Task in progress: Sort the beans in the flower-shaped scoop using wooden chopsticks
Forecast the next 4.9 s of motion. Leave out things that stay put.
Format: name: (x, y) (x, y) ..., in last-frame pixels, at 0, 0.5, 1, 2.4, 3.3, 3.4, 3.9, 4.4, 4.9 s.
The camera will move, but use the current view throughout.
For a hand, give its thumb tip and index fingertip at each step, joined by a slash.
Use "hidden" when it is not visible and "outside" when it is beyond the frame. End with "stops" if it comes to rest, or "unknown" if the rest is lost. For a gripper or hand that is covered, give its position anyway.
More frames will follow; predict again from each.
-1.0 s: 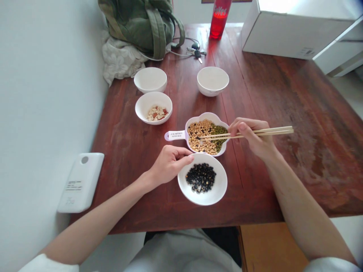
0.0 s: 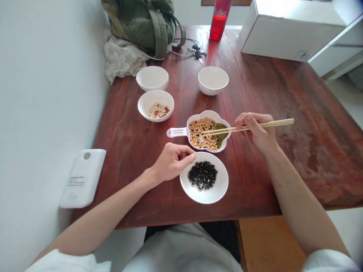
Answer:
pair of wooden chopsticks: (248, 127) (249, 139) (245, 131) (243, 132) (251, 135) (252, 133) (248, 129) stops
right hand: (247, 116)/(239, 131) (259, 123)/(248, 142) (246, 118)/(232, 136) (257, 118)/(232, 138) (288, 103)/(251, 138) (290, 103)/(251, 138) (268, 109)/(241, 138) (264, 110)/(239, 138) (262, 112)/(237, 138)

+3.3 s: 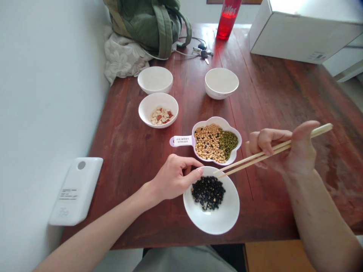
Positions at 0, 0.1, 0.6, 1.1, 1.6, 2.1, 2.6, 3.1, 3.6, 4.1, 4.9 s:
pair of wooden chopsticks: (271, 151) (271, 149) (265, 143) (265, 143) (264, 144) (270, 145) (270, 141) (268, 145) (266, 146) (265, 143) (263, 144)
right hand: (322, 117)/(269, 155) (326, 118)/(270, 155) (293, 122)/(255, 152) (288, 123)/(252, 151) (285, 125)/(250, 151) (265, 129)/(254, 153) (271, 120)/(256, 148) (272, 127)/(250, 151) (265, 128)/(249, 152) (271, 122)/(252, 149) (261, 125)/(251, 150)

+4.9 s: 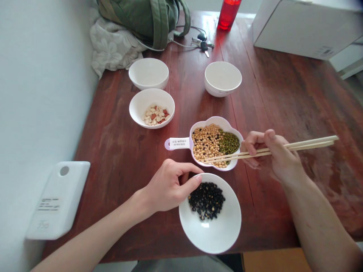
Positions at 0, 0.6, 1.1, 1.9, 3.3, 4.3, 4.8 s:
pair of wooden chopsticks: (270, 151) (266, 148) (270, 149) (278, 152) (263, 153) (273, 165) (270, 161)
left hand: (201, 179)/(204, 179) (201, 179)/(204, 179) (201, 177)/(203, 179) (201, 175)/(201, 178) (205, 177)/(203, 172) stops
right hand: (269, 130)/(256, 157) (268, 127)/(254, 153) (293, 117)/(273, 154) (277, 136)/(254, 156) (223, 153)/(226, 161) (272, 151)/(236, 161) (278, 146)/(235, 152)

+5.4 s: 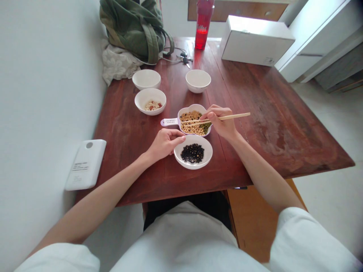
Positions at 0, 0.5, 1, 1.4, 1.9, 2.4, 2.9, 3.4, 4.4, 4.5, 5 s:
pair of wooden chopsticks: (216, 119) (217, 118) (217, 118) (223, 115) (220, 115) (217, 116) (220, 114) (219, 117) (214, 120) (216, 119) (211, 117)
right hand: (208, 114)/(200, 121) (210, 111)/(202, 119) (210, 110)/(203, 118) (216, 106)/(208, 114) (208, 111)/(206, 115) (208, 110)/(203, 119) (213, 107)/(204, 116) (209, 111)/(202, 122) (204, 115)/(198, 124) (208, 111)/(201, 124) (202, 112)/(197, 122)

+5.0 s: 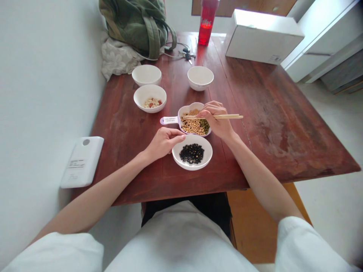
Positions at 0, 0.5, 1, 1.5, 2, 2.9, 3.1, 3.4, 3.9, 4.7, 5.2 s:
pair of wooden chopsticks: (213, 117) (216, 114) (220, 115) (221, 117) (220, 118) (219, 117) (218, 118) (218, 116) (225, 112) (220, 115) (219, 116)
right hand: (203, 111)/(198, 121) (209, 106)/(202, 116) (218, 103)/(207, 118) (214, 108)/(205, 123) (208, 113)/(203, 123) (206, 114)/(202, 124) (207, 113)/(203, 124) (209, 110)/(205, 123) (218, 103)/(212, 114) (210, 107)/(207, 120) (210, 108)/(208, 121)

